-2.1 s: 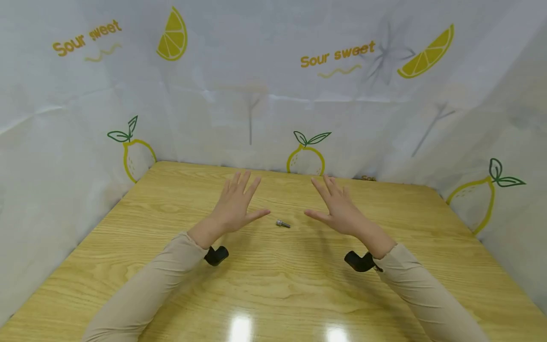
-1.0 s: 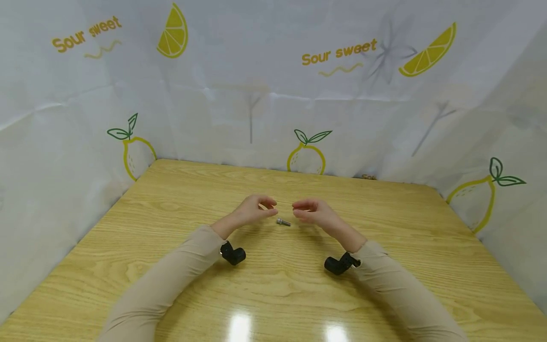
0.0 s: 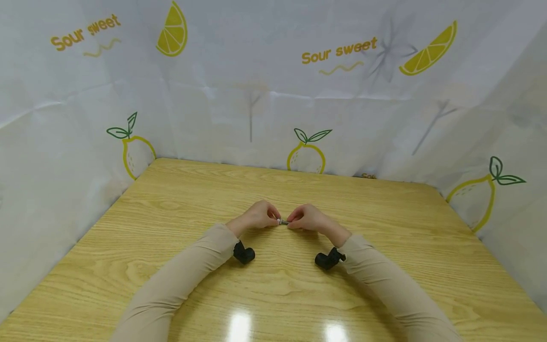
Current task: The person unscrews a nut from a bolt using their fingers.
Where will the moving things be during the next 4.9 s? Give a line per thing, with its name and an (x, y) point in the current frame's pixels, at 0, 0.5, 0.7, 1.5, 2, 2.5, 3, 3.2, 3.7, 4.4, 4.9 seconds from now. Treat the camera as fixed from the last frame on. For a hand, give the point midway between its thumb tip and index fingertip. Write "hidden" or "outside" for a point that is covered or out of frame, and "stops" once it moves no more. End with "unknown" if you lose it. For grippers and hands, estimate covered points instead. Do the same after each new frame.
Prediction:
silver metal bolt: (283, 222) (283, 215) (285, 208) (285, 198) (283, 200) (283, 201) (282, 201) (287, 201) (286, 201) (282, 200) (282, 200)
small silver nut: (281, 221) (281, 215) (283, 208) (283, 198) (285, 200) (285, 201) (285, 201) (286, 201) (286, 201) hidden hidden
left hand: (286, 223) (288, 216) (290, 209) (289, 198) stops
right hand: (294, 225) (296, 219) (298, 211) (297, 200) (291, 202) stops

